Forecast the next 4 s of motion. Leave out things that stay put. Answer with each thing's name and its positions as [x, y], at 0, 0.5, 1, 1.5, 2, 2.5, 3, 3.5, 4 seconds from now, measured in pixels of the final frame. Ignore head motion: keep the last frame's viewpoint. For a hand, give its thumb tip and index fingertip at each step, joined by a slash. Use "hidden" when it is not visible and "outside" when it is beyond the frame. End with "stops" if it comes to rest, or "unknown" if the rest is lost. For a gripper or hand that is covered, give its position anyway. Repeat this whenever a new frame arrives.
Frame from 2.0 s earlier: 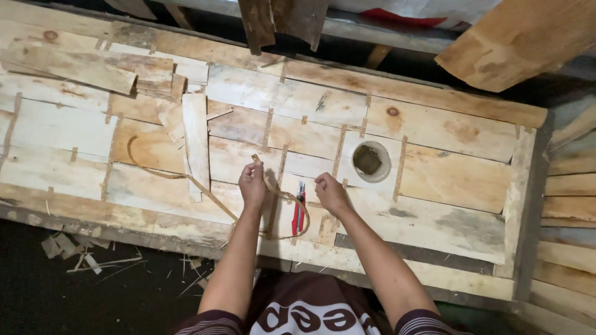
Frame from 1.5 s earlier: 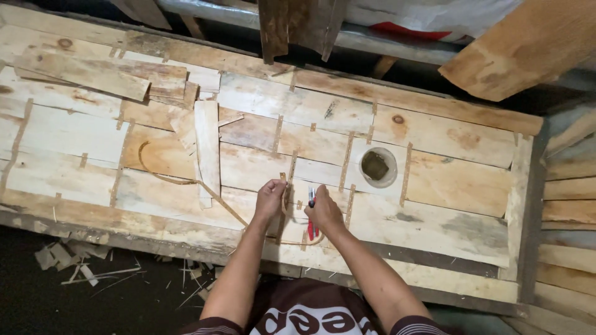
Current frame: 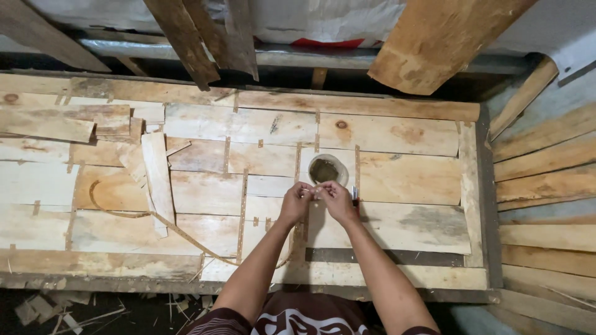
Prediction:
long brown paper tape strip: [207, 250] [201, 247] [200, 242] [201, 244] [199, 242] [200, 243] [199, 240] [203, 243] [203, 247]
left hand: [312, 190]/[312, 190] [317, 188]/[314, 199] [318, 176]/[316, 186] [322, 181]/[317, 195] [319, 180]/[316, 194] [318, 182]/[315, 195] [313, 180]/[312, 191] [311, 188]/[310, 188] [302, 188]/[302, 187]
right hand: [320, 188]/[318, 185] [335, 166]/[339, 166] [324, 170]/[347, 157] [327, 171]/[347, 159] [320, 178]/[347, 158] [322, 169]/[347, 157] [319, 171]/[340, 161] [314, 182]/[313, 172] [308, 189]/[312, 184]

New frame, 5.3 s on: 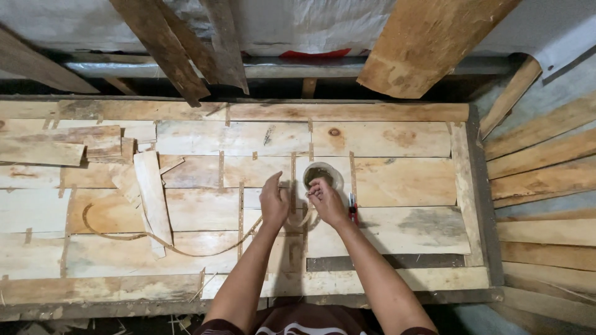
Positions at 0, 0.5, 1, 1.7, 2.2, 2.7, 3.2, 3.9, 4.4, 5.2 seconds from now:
short brown paper tape piece: [308, 213] [322, 185] [325, 176] [322, 178] [324, 182] [320, 178] [318, 177] [314, 198] [321, 208] [329, 208]
left hand: [282, 189]/[276, 173] [311, 199]/[312, 199] [313, 186]/[310, 183] [316, 182]/[311, 175] [312, 183]/[308, 175] [310, 181]/[307, 175] [318, 188]/[305, 184] [311, 221]/[308, 214] [320, 241]/[318, 232] [329, 236]/[324, 223]
right hand: [308, 196]/[312, 185] [333, 170]/[335, 169] [349, 161]/[346, 164] [327, 183]/[336, 173] [327, 183]/[335, 173] [325, 182]/[336, 174] [316, 180]/[337, 175] [314, 179]/[336, 174] [319, 175]/[334, 174] [332, 185]/[332, 181]

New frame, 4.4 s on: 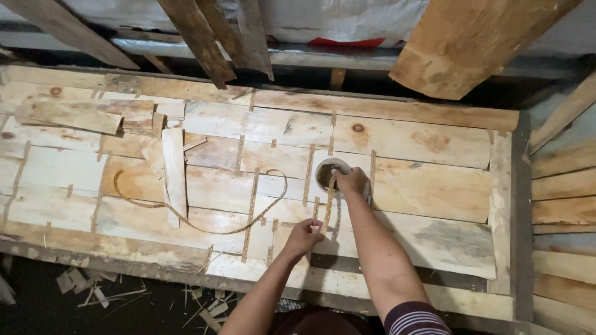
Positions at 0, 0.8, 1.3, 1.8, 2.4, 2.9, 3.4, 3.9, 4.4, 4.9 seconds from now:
short brown paper tape piece: [329, 205] [335, 206] [340, 210] [388, 218] [462, 213] [474, 213] [470, 218] [477, 209] [485, 191] [493, 178]
left hand: [322, 238]/[321, 229] [332, 234]/[329, 221] [332, 237]/[334, 238] [371, 244]/[370, 242] [447, 243]/[436, 240] [464, 184]/[468, 164] [469, 171]/[477, 152] [474, 175]/[486, 155] stops
right hand: [332, 171]/[349, 172] [341, 183]/[343, 179] [353, 182]/[355, 181] [412, 194]/[413, 192] [475, 190]/[477, 189] [491, 192]/[492, 187] [489, 198]/[488, 189] [495, 187]/[495, 188] [495, 174]/[498, 173] [494, 145]/[494, 146]

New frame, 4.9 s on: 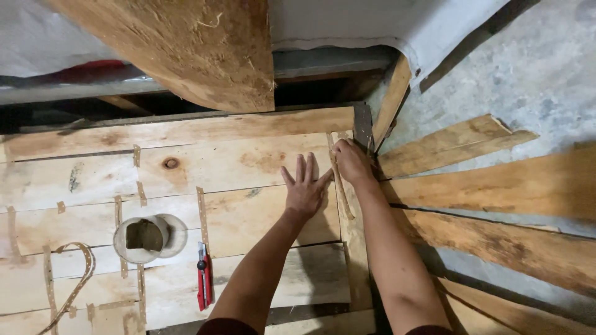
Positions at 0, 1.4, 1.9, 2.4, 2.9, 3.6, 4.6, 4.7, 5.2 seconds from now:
right hand: [335, 150]/[336, 150] [332, 147]/[337, 146] [330, 144]/[340, 140] [333, 148]/[343, 148] [330, 151]/[343, 149] [332, 154]/[343, 149] [334, 164]/[343, 152] [336, 163]/[341, 152] [334, 171]/[340, 156]

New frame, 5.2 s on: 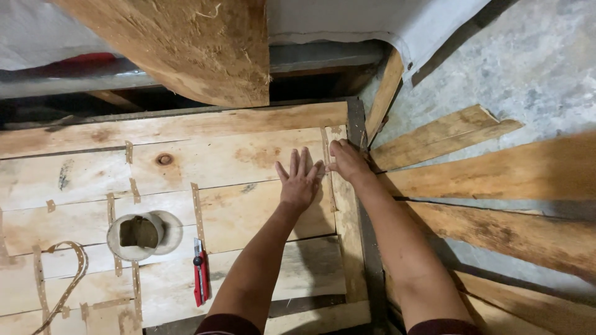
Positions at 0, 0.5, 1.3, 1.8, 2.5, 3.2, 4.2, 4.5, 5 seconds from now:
left hand: [317, 182]/[319, 162] [319, 179]/[319, 161] [316, 180]/[324, 161] [318, 180]/[323, 162] [317, 181]/[326, 160] [314, 178]/[326, 160] [321, 191]/[329, 177] [318, 198]/[332, 186] [330, 217]/[336, 207]
right hand: [328, 168]/[334, 153] [328, 176]/[332, 157] [331, 186]/[330, 157] [336, 199]/[331, 164] [329, 181]/[334, 161] [325, 154]/[338, 145] stops

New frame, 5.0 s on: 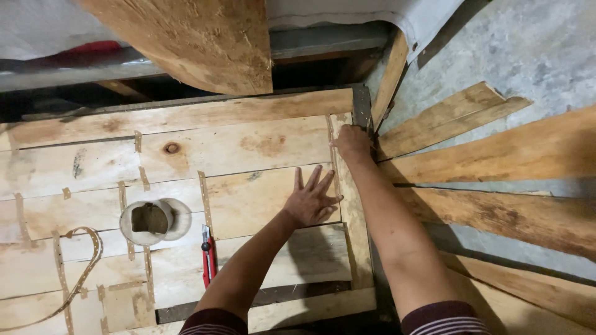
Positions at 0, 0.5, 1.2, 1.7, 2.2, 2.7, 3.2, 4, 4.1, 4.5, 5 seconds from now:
left hand: [334, 207]/[340, 198] [327, 206]/[337, 187] [328, 205]/[339, 188] [328, 205]/[336, 187] [327, 206]/[327, 179] [326, 205]/[329, 176] [326, 205]/[336, 177] [324, 203]/[336, 179] [324, 204]/[336, 178] [325, 205]/[331, 178] [318, 257]/[317, 228]
right hand: [330, 145]/[344, 138] [328, 144]/[342, 138] [335, 165]/[342, 149] [337, 175]/[342, 161] [339, 192]/[340, 165] [339, 205]/[339, 168] [341, 148]/[334, 124] [339, 154]/[329, 126] [340, 156]/[335, 126] [337, 171]/[339, 146] [347, 204]/[351, 185]

